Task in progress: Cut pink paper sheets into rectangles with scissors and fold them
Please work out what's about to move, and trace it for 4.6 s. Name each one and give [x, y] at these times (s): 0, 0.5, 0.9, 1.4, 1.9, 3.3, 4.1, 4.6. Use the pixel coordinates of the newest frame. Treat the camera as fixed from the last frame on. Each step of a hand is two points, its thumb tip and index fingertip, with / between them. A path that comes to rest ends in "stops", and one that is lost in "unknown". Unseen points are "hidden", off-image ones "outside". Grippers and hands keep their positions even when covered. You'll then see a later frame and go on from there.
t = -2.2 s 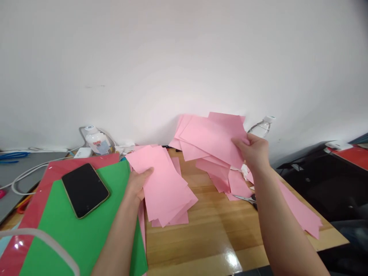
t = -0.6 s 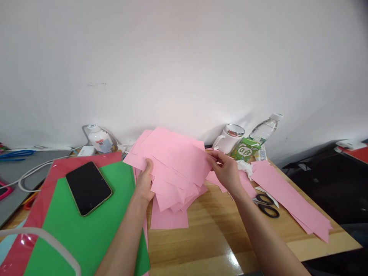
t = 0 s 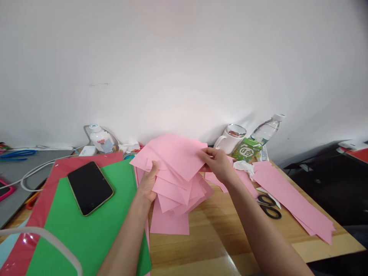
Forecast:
stack of pink paper rectangles: [173, 172] [174, 169] [169, 170] [172, 173] [168, 170] [148, 179] [177, 192] [169, 175]
left hand: [157, 159]/[163, 157] [168, 167]/[165, 157] [163, 162]/[161, 156] [168, 165]/[164, 158] [156, 158]/[163, 155] unknown
right hand: [199, 152]/[197, 158] [208, 151]/[206, 156] [210, 157]/[213, 149] [203, 149]/[203, 145] [216, 145]/[216, 142] [178, 192]/[178, 171] [197, 158]/[203, 133] [185, 173]/[188, 180]

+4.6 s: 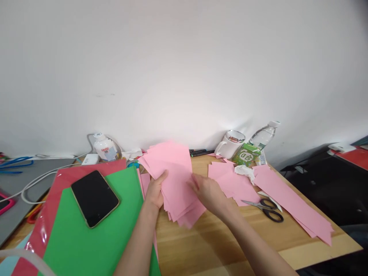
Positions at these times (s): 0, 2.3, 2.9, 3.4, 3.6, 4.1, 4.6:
stack of pink paper rectangles: [174, 181] [267, 198] hidden hidden hidden [267, 192] [249, 187]
left hand: [171, 170]/[167, 165] [197, 180]/[171, 154] [197, 185]/[169, 160] [197, 184]/[168, 159] [197, 185]/[168, 159] [199, 180]/[178, 161] [191, 180]/[179, 184]
right hand: [191, 179]/[194, 186] [201, 177]/[207, 162] [234, 160]/[233, 138] [218, 162]/[210, 153] [218, 166]/[212, 157] [208, 176]/[211, 174] [211, 186]/[208, 183]

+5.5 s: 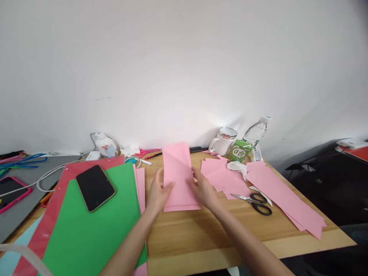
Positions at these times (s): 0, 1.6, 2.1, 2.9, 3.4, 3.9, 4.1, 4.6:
stack of pink paper rectangles: [179, 176] [170, 188] stops
pink paper rectangle: hidden [173, 188] [171, 187] [170, 178] [179, 177] [179, 182] [179, 194] [178, 197]
black-handled scissors: [255, 202] [243, 198] stops
right hand: [191, 177]/[188, 170] [222, 195]/[221, 194] [185, 214]/[177, 207] [179, 192]/[182, 197] [191, 169]/[188, 174] [191, 171]/[190, 174] [186, 178]/[188, 171] [185, 179]/[185, 178]

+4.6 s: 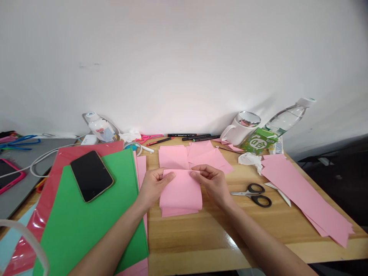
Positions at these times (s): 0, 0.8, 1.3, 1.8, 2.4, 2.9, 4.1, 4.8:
pink paper rectangle: [181, 189] [183, 190] [181, 189] [182, 191] [182, 194] [187, 202] [185, 183] [187, 188]
left hand: [177, 174]/[175, 179] [178, 175]/[176, 181] [178, 174]/[175, 182] [177, 174]/[175, 181] [180, 177]/[179, 177] [182, 182]/[179, 190] [175, 174]/[168, 187] [175, 175]/[170, 189]
right hand: [192, 173]/[192, 171] [194, 174]/[192, 169] [193, 172]/[193, 169] [194, 172]/[194, 170] [192, 175]/[192, 174] [190, 181]/[189, 178] [198, 170]/[198, 172] [200, 168]/[200, 171]

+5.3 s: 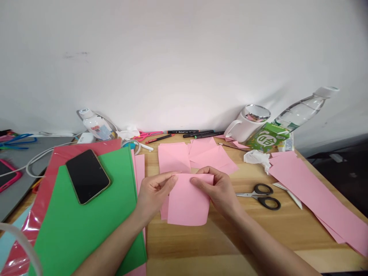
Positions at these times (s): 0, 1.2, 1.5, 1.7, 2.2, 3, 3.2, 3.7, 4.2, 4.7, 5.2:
pink paper rectangle: [189, 199] [184, 195] [179, 183] [180, 182] [176, 182] [187, 186] [186, 186] [185, 187] [185, 187] [186, 192] [182, 191]
left hand: [178, 179]/[182, 180] [170, 173]/[174, 170] [163, 167]/[165, 163] [165, 167]/[167, 164] [169, 168]/[167, 170] [176, 175]/[173, 186] [173, 174]/[174, 183] [174, 175]/[174, 183] [172, 174]/[174, 180] [171, 174]/[174, 179] [170, 172]/[173, 174]
right hand: [193, 179]/[198, 181] [202, 168]/[204, 179] [190, 186]/[184, 181] [192, 184]/[188, 186] [192, 207]/[190, 182] [193, 177]/[192, 174] [192, 178]/[191, 174] [191, 178]/[191, 175] [191, 179]/[191, 177] [204, 168]/[204, 173] [200, 170]/[204, 178]

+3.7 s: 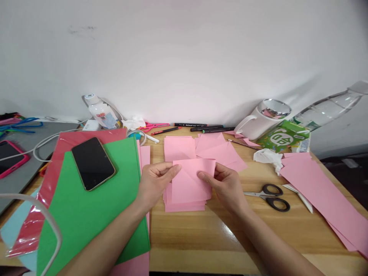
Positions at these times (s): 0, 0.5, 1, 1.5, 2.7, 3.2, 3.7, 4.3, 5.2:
pink paper rectangle: [192, 181] [192, 181] [193, 186] [189, 185] [187, 178] [187, 174] [186, 168] [196, 202] [182, 201]
left hand: [181, 168]/[181, 176] [179, 167]/[180, 173] [178, 167]/[180, 172] [177, 165]/[179, 167] [170, 160]/[172, 158] [167, 159]/[169, 157] [166, 158]/[170, 157] [187, 178]/[190, 172] [183, 178]/[184, 181]
right hand: [199, 173]/[198, 170] [199, 174]/[198, 171] [213, 163]/[212, 168] [210, 165]/[212, 174] [203, 166]/[209, 180] [202, 166]/[206, 179] [204, 164]/[210, 178] [201, 175]/[199, 180] [196, 176]/[192, 178]

